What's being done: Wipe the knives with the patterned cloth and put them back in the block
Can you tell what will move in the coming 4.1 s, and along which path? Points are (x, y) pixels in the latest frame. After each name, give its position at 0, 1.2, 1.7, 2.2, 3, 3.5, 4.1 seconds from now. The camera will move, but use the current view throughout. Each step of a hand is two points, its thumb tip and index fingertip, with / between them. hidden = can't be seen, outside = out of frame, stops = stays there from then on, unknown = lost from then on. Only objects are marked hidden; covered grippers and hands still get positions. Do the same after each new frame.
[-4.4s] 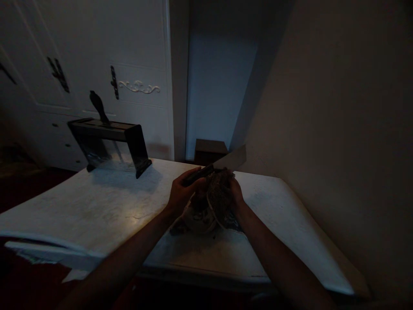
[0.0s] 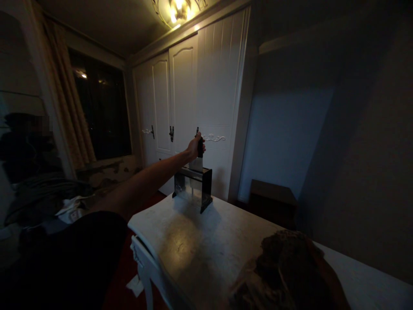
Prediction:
black-handled cleaver: (199, 159) (200, 171) stops
left hand: (200, 130)/(203, 141) (200, 153)/(204, 156) (200, 156)/(204, 156) (198, 155)/(205, 156) (196, 155)/(196, 157) unknown
right hand: (302, 251)/(305, 241) (303, 242)/(298, 243) (300, 243)/(298, 244) (301, 243)/(296, 244) (300, 243)/(299, 242) stops

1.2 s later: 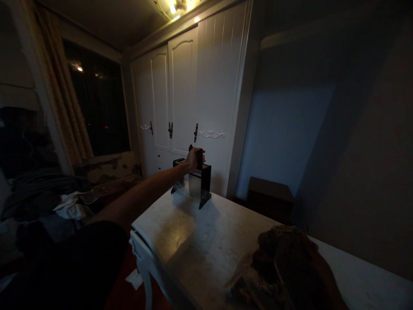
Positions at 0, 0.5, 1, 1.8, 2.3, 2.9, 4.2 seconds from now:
black-handled honing steel: (191, 148) (191, 148) (191, 148) (191, 148) (191, 148) (191, 148) (191, 159)
left hand: (199, 149)/(204, 152) (199, 152)/(203, 152) (198, 151)/(204, 152) (196, 151)/(196, 153) unknown

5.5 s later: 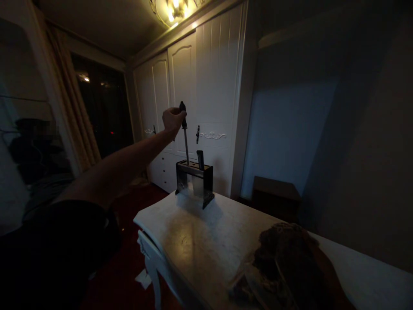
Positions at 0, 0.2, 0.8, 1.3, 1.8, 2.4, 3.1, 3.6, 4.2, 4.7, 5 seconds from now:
black-handled honing steel: (185, 134) (188, 145) (238, 164) (272, 196) (286, 231) (299, 233) (282, 230) (274, 226) (269, 220) (275, 208) (285, 216)
patterned cloth: (281, 265) (280, 266) (279, 271) (279, 267) (284, 270) (282, 269) (283, 268) (304, 266) (305, 265) (307, 265) (284, 265)
left hand: (186, 114)/(185, 113) (193, 121)/(191, 119) (233, 139)/(229, 140) (252, 190)/(245, 186) (267, 231)/(263, 225) (264, 241)/(271, 238) (261, 234)/(266, 233) (255, 224)/(255, 224) (249, 216)/(250, 213) (253, 216)/(254, 221) (261, 224)/(261, 231)
right hand: (297, 232)/(294, 231) (297, 231)/(293, 231) (300, 228)/(291, 229) (309, 229)/(292, 231) (310, 229)/(287, 231) (285, 235)/(285, 232) (293, 233)/(295, 233) (321, 235)/(323, 236) unknown

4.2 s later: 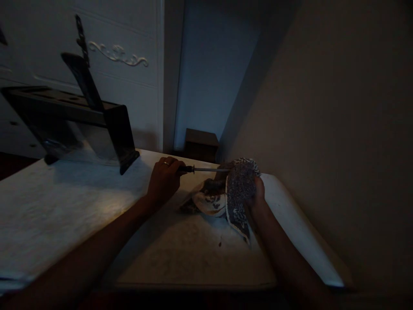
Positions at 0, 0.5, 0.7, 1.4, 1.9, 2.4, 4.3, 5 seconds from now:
black-handled honing steel: (203, 170) (209, 156) (219, 162) (235, 188) (234, 178) (216, 158) (204, 148) (229, 165)
patterned cloth: (227, 195) (228, 194) (215, 203) (213, 219) (214, 221) (214, 220) hidden (212, 218)
left hand: (183, 170)/(185, 167) (188, 170)/(189, 174) (196, 176)/(196, 181) (199, 187)/(201, 186) (205, 187)/(204, 188) (200, 180)/(197, 189) (196, 177)/(195, 180) (206, 185)/(205, 181)

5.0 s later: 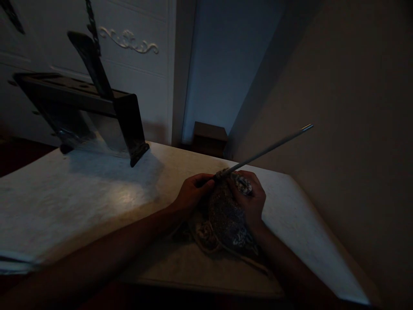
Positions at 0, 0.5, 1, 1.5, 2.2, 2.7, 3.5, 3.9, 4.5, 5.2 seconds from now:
black-handled honing steel: (245, 163) (239, 159) (243, 164) (237, 165) (231, 169) (231, 169) (231, 166) (229, 166) (230, 165) (223, 164)
left hand: (219, 183)/(216, 178) (217, 181)/(214, 179) (220, 186)/(218, 183) (222, 190)/(222, 181) (220, 194)/(217, 189) (220, 195)/(218, 193) (216, 181)/(218, 196) (215, 182)/(214, 196) (215, 179)/(216, 196) (212, 185)/(217, 188)
right hand: (231, 181)/(232, 174) (225, 192)/(223, 176) (227, 189)/(226, 179) (230, 183)/(230, 179) (228, 186)/(228, 181) (227, 188)/(228, 183) (229, 184)/(231, 181) (230, 185)/(231, 181) (228, 185)/(229, 182) (232, 187)/(233, 182)

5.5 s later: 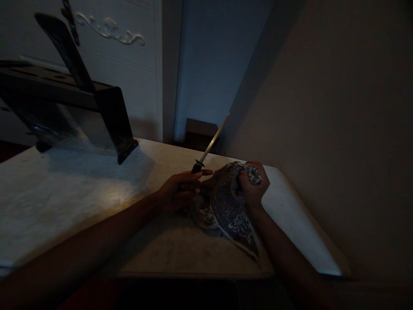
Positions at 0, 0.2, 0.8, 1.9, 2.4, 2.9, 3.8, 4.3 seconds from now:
black-handled honing steel: (206, 154) (204, 152) (219, 162) (225, 162) (224, 163) (221, 163) (218, 163) (218, 160)
patterned cloth: (229, 202) (229, 202) (225, 214) stops
left hand: (201, 175)/(210, 173) (200, 173)/(206, 173) (206, 178)/(203, 191) (209, 173)/(209, 189) (206, 176)/(202, 197) (205, 178)/(197, 196) (208, 174)/(206, 194) (208, 185)/(205, 188)
right hand: (242, 171)/(244, 167) (243, 171)/(245, 168) (216, 183)/(217, 175) stops

